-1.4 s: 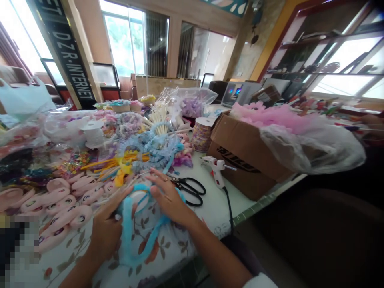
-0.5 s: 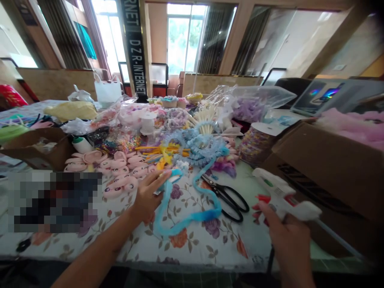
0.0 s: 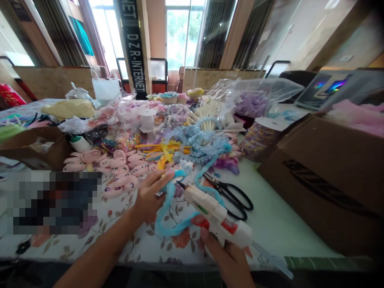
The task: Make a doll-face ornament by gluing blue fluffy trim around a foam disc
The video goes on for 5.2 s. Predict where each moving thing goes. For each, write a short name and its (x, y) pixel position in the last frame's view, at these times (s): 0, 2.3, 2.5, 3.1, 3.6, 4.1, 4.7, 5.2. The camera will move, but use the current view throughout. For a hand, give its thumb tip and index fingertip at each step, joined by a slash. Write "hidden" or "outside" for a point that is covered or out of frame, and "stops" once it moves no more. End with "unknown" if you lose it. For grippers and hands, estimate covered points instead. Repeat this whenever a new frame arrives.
right hand: (202, 225)/(197, 226) (202, 227)/(201, 223) (201, 226)/(203, 241) (204, 220)/(209, 237) (202, 225)/(204, 244) (201, 228)/(204, 249) (203, 226)/(208, 242) (206, 221)/(210, 241)

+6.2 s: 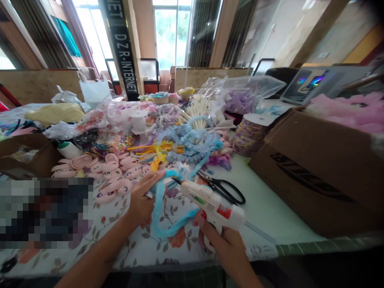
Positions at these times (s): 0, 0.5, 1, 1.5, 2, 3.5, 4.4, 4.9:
white hot glue gun: (212, 206) (214, 206) (215, 207) (213, 209) (215, 209) (252, 210) (268, 181) (268, 181)
white foam disc: (167, 182) (169, 183) (167, 182) (168, 183) (167, 182) (155, 172) (161, 177) (159, 175)
blue fluffy trim: (171, 230) (172, 230) (172, 229) (172, 230) (171, 229) (174, 212) (178, 215) (166, 208)
left hand: (164, 187)/(165, 173) (164, 188)/(166, 174) (166, 188)/(164, 172) (162, 187)/(166, 174) (164, 187)/(165, 172) (152, 172)/(148, 159) (150, 185)/(163, 170) (153, 180)/(161, 168)
right hand: (197, 215)/(197, 222) (199, 214)/(200, 227) (200, 214)/(201, 227) (197, 217)/(200, 233) (200, 217)/(204, 233) (234, 214)/(224, 212) (249, 202)/(247, 200) (163, 193)/(174, 184)

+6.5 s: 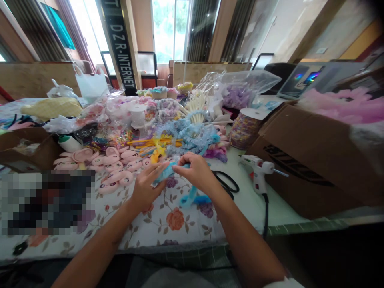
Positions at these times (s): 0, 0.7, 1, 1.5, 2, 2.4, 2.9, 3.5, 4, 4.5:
white foam disc: (163, 174) (164, 170) (164, 170) (163, 170) (163, 171) (161, 169) (169, 167) (170, 171) (167, 177) (157, 165)
blue fluffy trim: (171, 170) (172, 166) (172, 166) (170, 165) (170, 167) (170, 164) (175, 165) (179, 169) (177, 170) (165, 159)
left hand: (165, 177)/(169, 164) (163, 172)/(162, 165) (163, 171)/(161, 164) (162, 170)/(159, 163) (162, 170)/(159, 162) (159, 167)/(155, 159) (162, 174)/(162, 167) (165, 178)/(171, 170) (168, 176)/(168, 171) (153, 161)/(149, 157)
right hand: (174, 166)/(181, 169) (176, 162)/(178, 164) (178, 160)/(176, 161) (176, 163)/(170, 163) (175, 167)/(171, 163) (167, 168)/(170, 159) (170, 174)/(177, 164) (172, 179)/(174, 169) (171, 179)/(171, 171) (162, 175)/(166, 178)

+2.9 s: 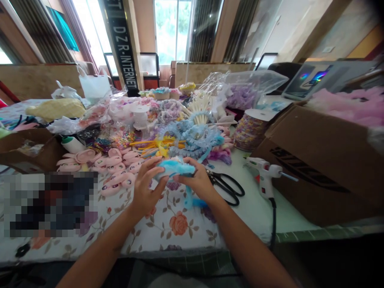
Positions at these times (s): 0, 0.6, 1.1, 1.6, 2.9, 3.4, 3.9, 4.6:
white foam disc: (172, 170) (174, 175) (171, 180) (160, 168) (173, 168) (175, 165) stops
blue fluffy trim: (179, 168) (183, 172) (181, 173) (168, 161) (180, 160) (183, 156) stops
left hand: (166, 177)/(165, 171) (168, 181)/(174, 173) (171, 179)/(171, 174) (156, 164)/(152, 159) (173, 179)/(168, 157) (173, 178)/(165, 156) unknown
right hand: (174, 178)/(180, 167) (175, 182)/(178, 172) (174, 182)/(175, 174) (166, 178)/(169, 181) (175, 169)/(177, 166) (178, 165)/(179, 163) stops

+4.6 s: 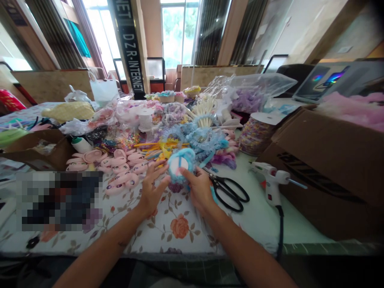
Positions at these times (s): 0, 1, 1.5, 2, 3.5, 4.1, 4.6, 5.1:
white hot glue gun: (272, 178) (272, 178) (272, 178) (272, 178) (272, 178) (264, 192) (199, 202) (197, 202)
white foam disc: (179, 166) (175, 169) (174, 169) (174, 171) (167, 171) (168, 174) stops
blue fluffy trim: (187, 158) (183, 160) (182, 161) (182, 161) (186, 177) (187, 179) (188, 175) (187, 175)
left hand: (168, 176)/(171, 165) (165, 169)/(165, 172) (164, 169)/(164, 172) (162, 168)/(161, 167) (164, 171)/(163, 162) (166, 173)/(167, 164) (168, 176)/(171, 169) (167, 177)/(173, 170)
right hand: (181, 167)/(183, 164) (176, 171)/(180, 167) (177, 170)/(177, 168) (176, 172)/(177, 171) (277, 195)/(289, 191) (241, 195)/(238, 194) (187, 210)/(185, 211) (186, 210)/(188, 225)

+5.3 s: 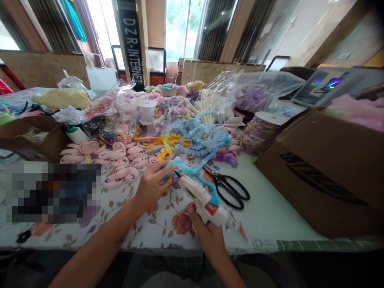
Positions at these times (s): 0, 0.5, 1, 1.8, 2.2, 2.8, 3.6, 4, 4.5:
white hot glue gun: (203, 200) (204, 200) (204, 200) (203, 202) (190, 205) (273, 169) (269, 169) stops
blue fluffy trim: (192, 171) (193, 171) (193, 172) (193, 172) (194, 175) (195, 177) (190, 169) (186, 164) (189, 163)
left hand: (170, 173)/(178, 166) (171, 174)/(178, 166) (171, 173)/(178, 167) (171, 173)/(177, 167) (170, 171)/(173, 163) (170, 169)/(167, 159) (167, 165)/(166, 156) (166, 164)/(164, 156) (170, 167)/(169, 159)
right hand: (189, 207)/(190, 222) (190, 206)/(191, 222) (190, 205)/(192, 223) (190, 209)/(189, 218) (194, 214)/(191, 200) (260, 172)/(259, 176) (180, 187)/(179, 188) (173, 171)/(174, 165) (177, 172)/(178, 169)

